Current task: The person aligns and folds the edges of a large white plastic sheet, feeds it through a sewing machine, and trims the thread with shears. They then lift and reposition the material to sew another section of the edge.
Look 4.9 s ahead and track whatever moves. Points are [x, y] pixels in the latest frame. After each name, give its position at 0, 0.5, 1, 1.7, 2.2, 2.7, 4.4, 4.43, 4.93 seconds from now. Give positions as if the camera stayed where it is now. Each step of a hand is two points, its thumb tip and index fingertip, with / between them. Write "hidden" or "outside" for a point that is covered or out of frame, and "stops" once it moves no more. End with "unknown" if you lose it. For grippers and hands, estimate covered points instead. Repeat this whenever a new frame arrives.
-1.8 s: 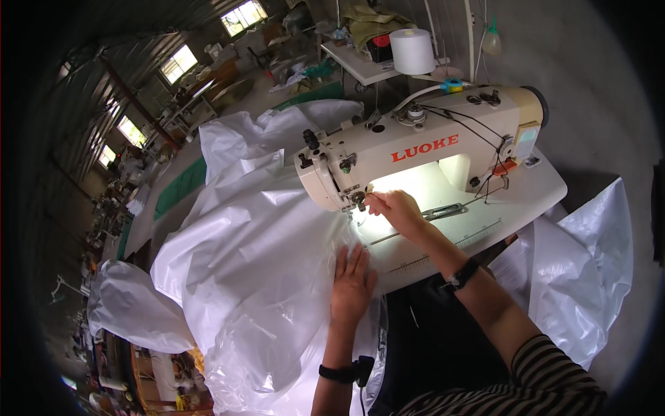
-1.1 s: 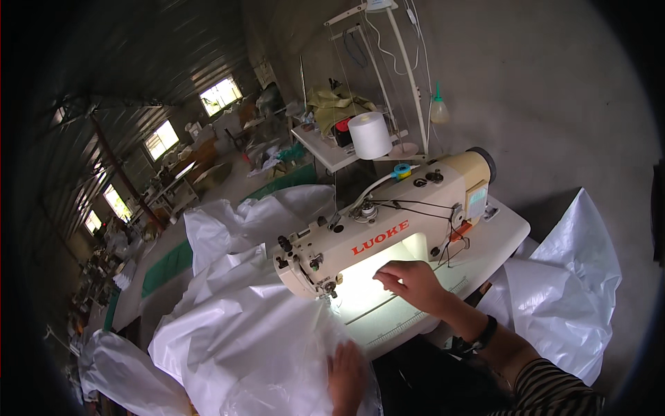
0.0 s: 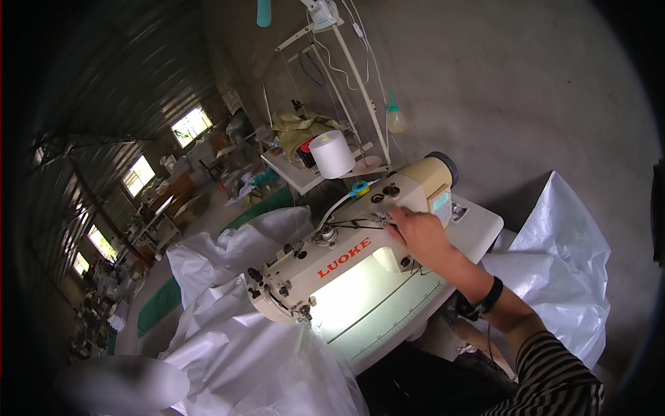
large white plastic sheet: [255, 359] [255, 359] [255, 359] [255, 359] [255, 359] [255, 359] [257, 411] [257, 411] [269, 391]
small thread snips: [382, 219] [411, 209] [418, 206] [398, 239] [392, 274] [386, 305] [398, 292] stops
thin black cable: [366, 224] [380, 224] [385, 218] [368, 239] [356, 239] [369, 238] stops
left hand: outside outside outside outside outside outside [359, 397]/[342, 379] [359, 398]/[342, 379] outside/[384, 412]
right hand: [388, 234]/[396, 222] [409, 218]/[418, 210] [423, 217]/[428, 204] [402, 250]/[402, 235] [340, 223]/[332, 209] [392, 304]/[386, 296] [402, 409]/[400, 408] [403, 408]/[401, 407] [385, 393]/[382, 374]

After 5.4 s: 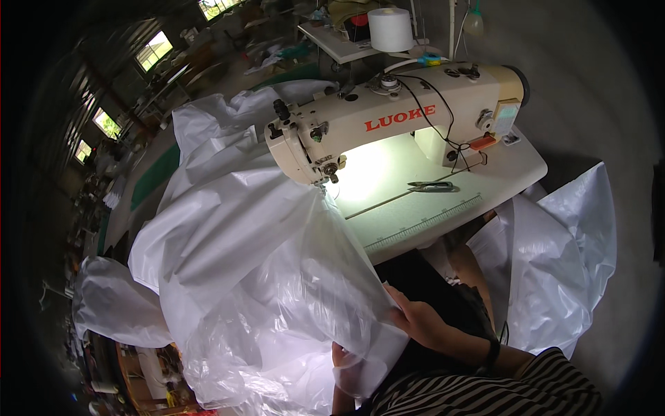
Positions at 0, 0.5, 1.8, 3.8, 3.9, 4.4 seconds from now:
large white plastic sheet: [265, 268] [268, 269] [252, 258] [254, 249] [254, 250] [281, 249]
left hand: [348, 343]/[336, 334] [394, 344]/[390, 338] [288, 332]/[282, 338] [256, 298]/[253, 307] [257, 294]/[254, 302] [263, 282]/[254, 278]
right hand: [388, 318]/[390, 285] [378, 316]/[391, 272] [343, 254]/[336, 225] [357, 257]/[346, 229] [355, 253]/[345, 226] [389, 304]/[387, 298]

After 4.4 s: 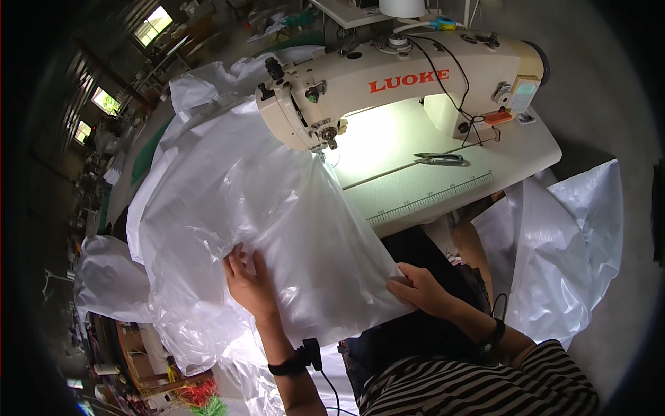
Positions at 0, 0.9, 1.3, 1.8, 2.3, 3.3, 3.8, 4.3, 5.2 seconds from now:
large white plastic sheet: [260, 229] [251, 230] [235, 228] [220, 209] [210, 217] [219, 217] [213, 220] stops
left hand: [255, 256]/[245, 252] [385, 335]/[389, 323] [233, 318]/[213, 317] [233, 242]/[201, 240] [298, 231]/[300, 217] [285, 226]/[293, 209] [319, 193]/[321, 179] [320, 178]/[318, 173] [321, 172]/[317, 172]
right hand: [388, 285]/[387, 277] [395, 278]/[385, 249] [370, 271]/[356, 242] [346, 208]/[338, 186] [344, 206]/[345, 200] [349, 207]/[340, 199] [349, 180]/[337, 177] [336, 170]/[339, 164] [333, 169]/[345, 164]

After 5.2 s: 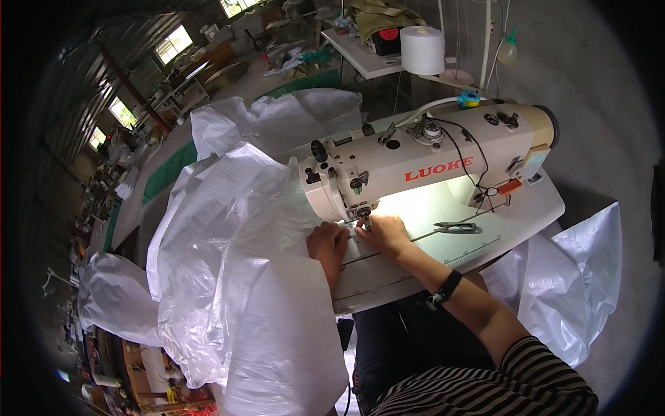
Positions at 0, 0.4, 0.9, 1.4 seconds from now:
left hand: [347, 233]/[342, 233] [344, 229]/[337, 229] [341, 228]/[331, 218] [203, 396]/[148, 398]
right hand: [357, 231]/[368, 226] [362, 229]/[366, 225] [363, 225]/[364, 222] [341, 304]/[335, 305]

